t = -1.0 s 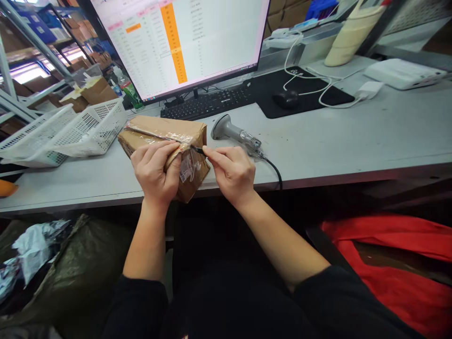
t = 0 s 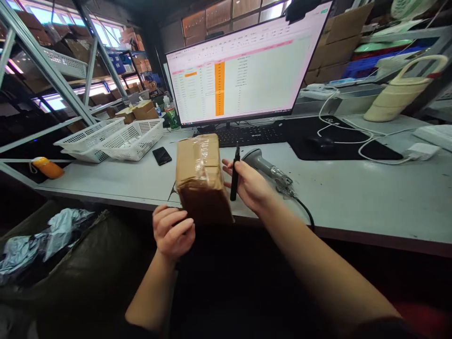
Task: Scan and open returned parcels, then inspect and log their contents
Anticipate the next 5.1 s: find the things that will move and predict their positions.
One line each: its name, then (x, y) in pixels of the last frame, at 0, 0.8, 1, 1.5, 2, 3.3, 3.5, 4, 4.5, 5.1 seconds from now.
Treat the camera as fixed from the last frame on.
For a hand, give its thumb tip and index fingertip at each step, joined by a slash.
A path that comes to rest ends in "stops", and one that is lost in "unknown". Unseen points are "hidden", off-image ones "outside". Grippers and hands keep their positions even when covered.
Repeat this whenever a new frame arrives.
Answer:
cardboard box with clear tape: (202, 177) (208, 175) (210, 172) (215, 178) (216, 175) (200, 182) (195, 183) (190, 187) (193, 202) (195, 213)
black utility knife: (234, 176) (225, 193) (226, 188) (265, 188) (243, 195) (261, 195) (220, 170) (183, 181) (204, 181) (247, 181)
left hand: (183, 215)/(180, 210) (205, 185)/(208, 170) (210, 185)/(211, 170) (208, 186)/(210, 166) (217, 186)/(220, 164) (172, 185)/(180, 178) (162, 185)/(169, 175) (154, 181)/(164, 173) (143, 187)/(150, 183) (153, 188)/(157, 183)
right hand: (234, 162)/(229, 169) (246, 202)/(232, 190) (247, 199)/(232, 188) (279, 194)/(267, 181) (252, 203)/(241, 191) (261, 195)/(248, 184) (228, 170)/(218, 167) (200, 174)/(190, 174) (215, 155)/(210, 159) (184, 193)/(177, 187)

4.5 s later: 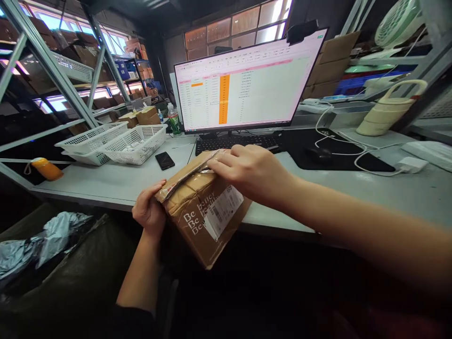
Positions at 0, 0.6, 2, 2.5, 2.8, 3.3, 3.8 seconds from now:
cardboard box with clear tape: (205, 207) (210, 218) (212, 195) (196, 190) (192, 188) (197, 189) (195, 197)
black utility knife: (228, 185) (277, 185) (336, 180) stops
left hand: (154, 191)/(162, 187) (164, 192)/(169, 186) (169, 177)/(166, 166) (150, 167)/(146, 155) (154, 171)/(152, 163) (161, 177)/(160, 162) (189, 191)/(196, 175)
right hand: (227, 161)/(220, 165) (203, 197)/(194, 191) (217, 224)/(201, 186) (238, 182)/(237, 190) (206, 189)/(198, 143) (201, 174)/(196, 162) (210, 181)/(206, 180)

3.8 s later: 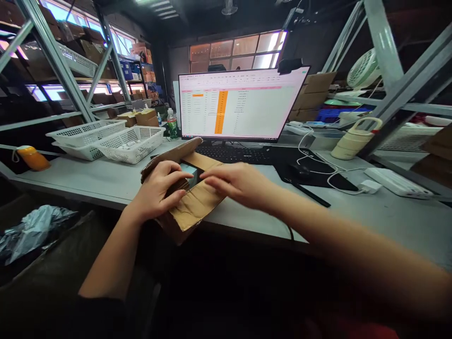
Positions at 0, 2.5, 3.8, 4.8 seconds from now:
cardboard box with clear tape: (189, 196) hidden (110, 169) (110, 169)
gray barcode scanner: (278, 188) (278, 188) (279, 185) (267, 198)
light blue product box: (189, 173) (208, 192) (208, 192) (209, 196)
right hand: (204, 182)/(200, 182) (239, 185)/(230, 175) (274, 201)/(270, 194) (255, 168)/(250, 160)

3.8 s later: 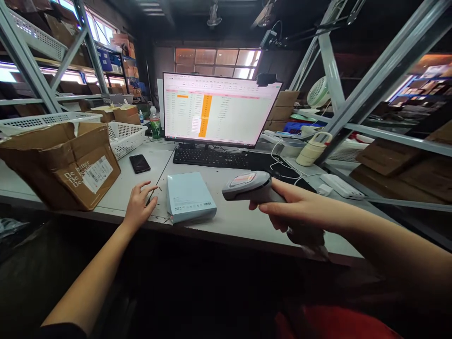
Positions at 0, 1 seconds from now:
gray barcode scanner: (260, 191) (245, 201)
left hand: (155, 196)/(156, 187) (174, 222)/(178, 208)
right hand: (256, 207)/(251, 200) (235, 172)/(231, 164)

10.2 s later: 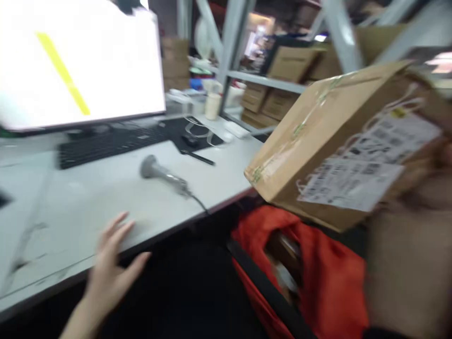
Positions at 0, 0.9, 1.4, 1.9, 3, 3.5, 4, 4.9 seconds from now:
black utility knife: (200, 157) (200, 157) (200, 157) (200, 157) (200, 157) (193, 155) (169, 147) (88, 214)
gray barcode scanner: (164, 174) (156, 170) (70, 241) (129, 179) (138, 178) stops
cardboard box with green-printed tape: (346, 146) (7, 225) (6, 225) (17, 228) (43, 227) (48, 221) (29, 238) outside
left hand: (152, 254)/(132, 221) outside outside outside (20, 260)/outside (10, 259)/outside outside (32, 265)/outside
right hand: (416, 139)/(377, 120) (144, 170)/(149, 156) (70, 271)/(52, 196) (119, 190)/(125, 162) (143, 143)/(142, 140) (194, 159)/(193, 150) (167, 152)/(164, 147) (85, 195)/(102, 208)

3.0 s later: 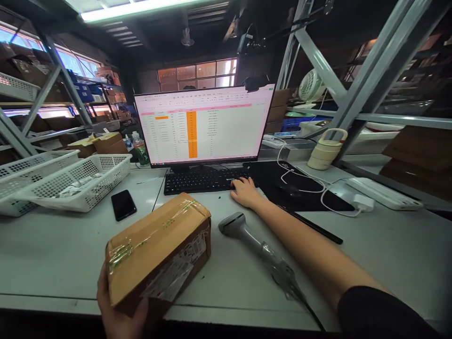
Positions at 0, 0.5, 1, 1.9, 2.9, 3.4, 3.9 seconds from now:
black utility knife: (318, 229) (301, 223) (295, 223) (232, 302) outside (207, 302) (210, 308)
cardboard box with green-printed tape: (160, 256) (164, 252) (163, 275) (167, 272) (167, 269) (168, 271) (166, 274)
left hand: (147, 284)/(108, 263) (143, 280)/(109, 256) (105, 299)/(107, 242) (176, 324)/(168, 277) (174, 300)/(177, 277) (175, 296)/(183, 279) (172, 298)/(180, 281)
right hand: (232, 190)/(231, 186) (302, 229)/(297, 213) (284, 223)/(274, 212) (219, 264)/(219, 275) (234, 327)/(201, 314) (245, 298)/(213, 284) (248, 302)/(215, 286)

